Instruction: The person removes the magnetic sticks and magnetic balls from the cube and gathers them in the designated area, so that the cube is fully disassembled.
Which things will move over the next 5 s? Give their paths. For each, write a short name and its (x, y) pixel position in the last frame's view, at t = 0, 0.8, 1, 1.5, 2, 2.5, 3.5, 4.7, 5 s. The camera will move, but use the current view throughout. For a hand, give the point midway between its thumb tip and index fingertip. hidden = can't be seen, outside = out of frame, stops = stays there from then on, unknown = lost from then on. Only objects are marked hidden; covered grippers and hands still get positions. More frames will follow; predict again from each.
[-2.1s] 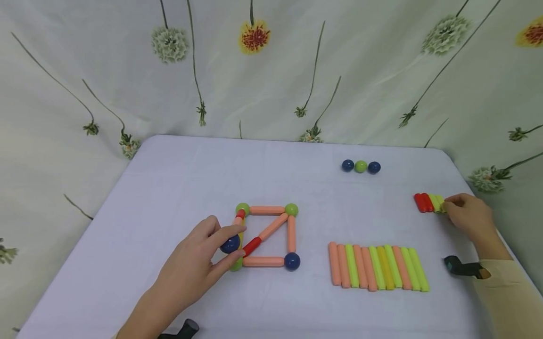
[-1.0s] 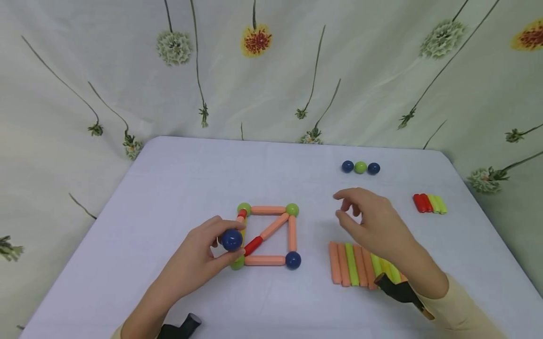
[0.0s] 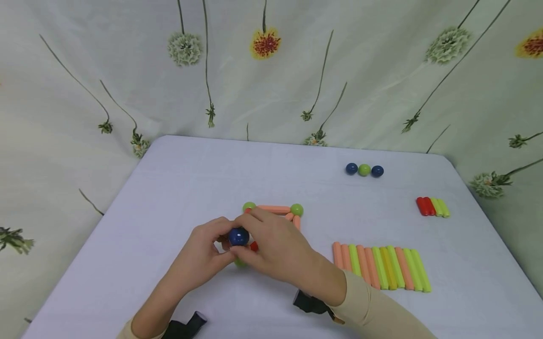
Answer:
blue magnetic ball: (239, 236) (266, 218) (286, 214) (341, 191) (385, 171) stops
magnetic stick and ball cube frame: (273, 221) (271, 235) stops
right hand: (222, 240) (251, 219) (270, 214) (325, 189) (370, 171) (382, 171) stops

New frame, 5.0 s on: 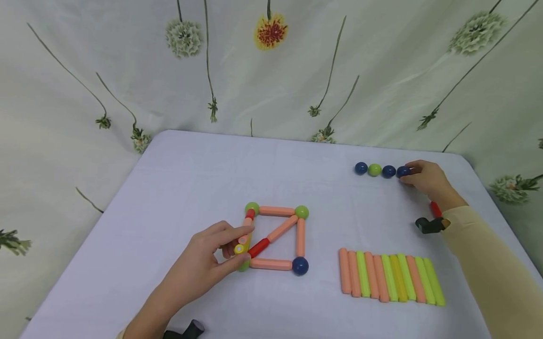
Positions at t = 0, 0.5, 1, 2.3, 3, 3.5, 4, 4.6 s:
long yellow magnetic stick: (240, 250) (240, 251) (240, 252) (238, 263) (243, 272) (255, 277) (251, 271) (277, 257)
long pink magnetic stick: (244, 233) (245, 233) (245, 232) (243, 234) (248, 241) (252, 240) (241, 235) (257, 245)
short red magnetic stick: (250, 215) (250, 215) (250, 215) (249, 216) (250, 224) (253, 223) (230, 224) (231, 258)
green magnetic ball: (243, 266) (243, 266) (243, 266) (243, 266) (243, 266) (243, 266) (247, 270) (275, 263)
long yellow magnetic stick: (249, 240) (249, 240) (249, 240) (249, 240) hidden hidden (238, 246) (248, 263)
magnetic stick and ball cube frame: (274, 238) (274, 239) (274, 238) (276, 239) (277, 243) (279, 242) (260, 233) (247, 237)
left hand: (242, 243) (241, 243) (242, 242) (234, 243) (229, 271) (243, 222) (218, 223) (211, 263)
right hand: (393, 172) (399, 172) (402, 172) (228, 263) (234, 272) (240, 272) (238, 264) (264, 255)

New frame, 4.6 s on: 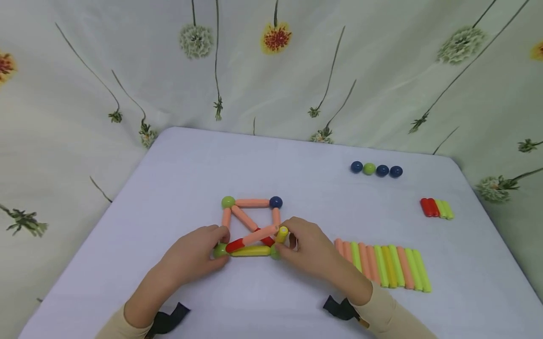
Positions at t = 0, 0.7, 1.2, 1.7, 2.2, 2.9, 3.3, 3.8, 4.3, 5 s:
long yellow magnetic stick: (282, 235) (299, 231) (333, 218) (375, 225) (437, 250) (430, 264) stops
long pink magnetic stick: (260, 234) (263, 235) (263, 235) (263, 235) (263, 235) (263, 235) (263, 235) (261, 238) (266, 226) (348, 217)
left hand: (216, 250) (222, 251) (223, 251) (224, 250) (225, 252) (225, 252) (227, 252) (233, 248) stops
right hand: (266, 242) (277, 242) (314, 222) (359, 221) (417, 246) (411, 256) (350, 228) (261, 225) (264, 224) (343, 222)

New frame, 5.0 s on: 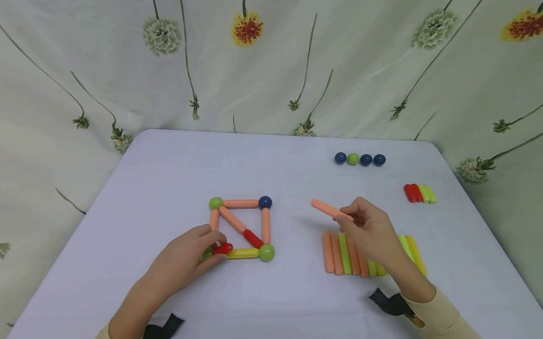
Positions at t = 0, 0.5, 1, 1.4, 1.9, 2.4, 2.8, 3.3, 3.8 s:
long pink magnetic stick: (332, 211) (401, 226) (425, 251) (422, 249) (422, 252) stops
short red magnetic stick: (222, 249) (223, 248) (223, 249) (222, 249) (222, 250) (222, 250) (228, 253) (234, 237) (286, 204)
right hand: (327, 216) (391, 229) (412, 248) (409, 246) (364, 226) (260, 241) (216, 256) (227, 240) (279, 207)

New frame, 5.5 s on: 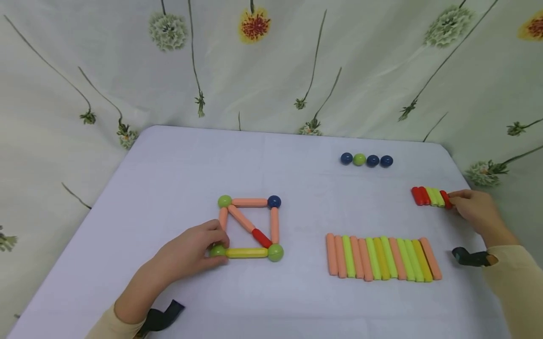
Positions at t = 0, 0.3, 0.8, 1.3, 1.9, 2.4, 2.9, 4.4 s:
green magnetic ball: (275, 252) (278, 254) (281, 255) (278, 259) (281, 261) (303, 249) (322, 232) (401, 162)
left hand: (217, 258) (220, 261) (224, 261) (232, 262) stops
right hand: (440, 199) (440, 198) (350, 210) (264, 260) (267, 265) (287, 247) (306, 229) (391, 164)

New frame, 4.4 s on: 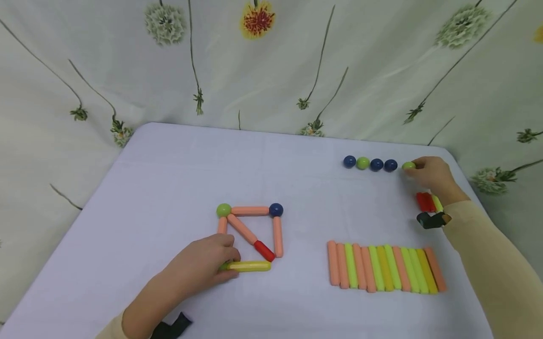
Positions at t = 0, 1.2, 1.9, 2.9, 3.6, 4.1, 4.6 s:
long yellow magnetic stick: (249, 266) (250, 266) (250, 267) (249, 266) (246, 272) (267, 266) (338, 250)
right hand: (396, 168) (396, 166) (399, 166) (323, 223) (242, 274) (263, 269) (324, 250)

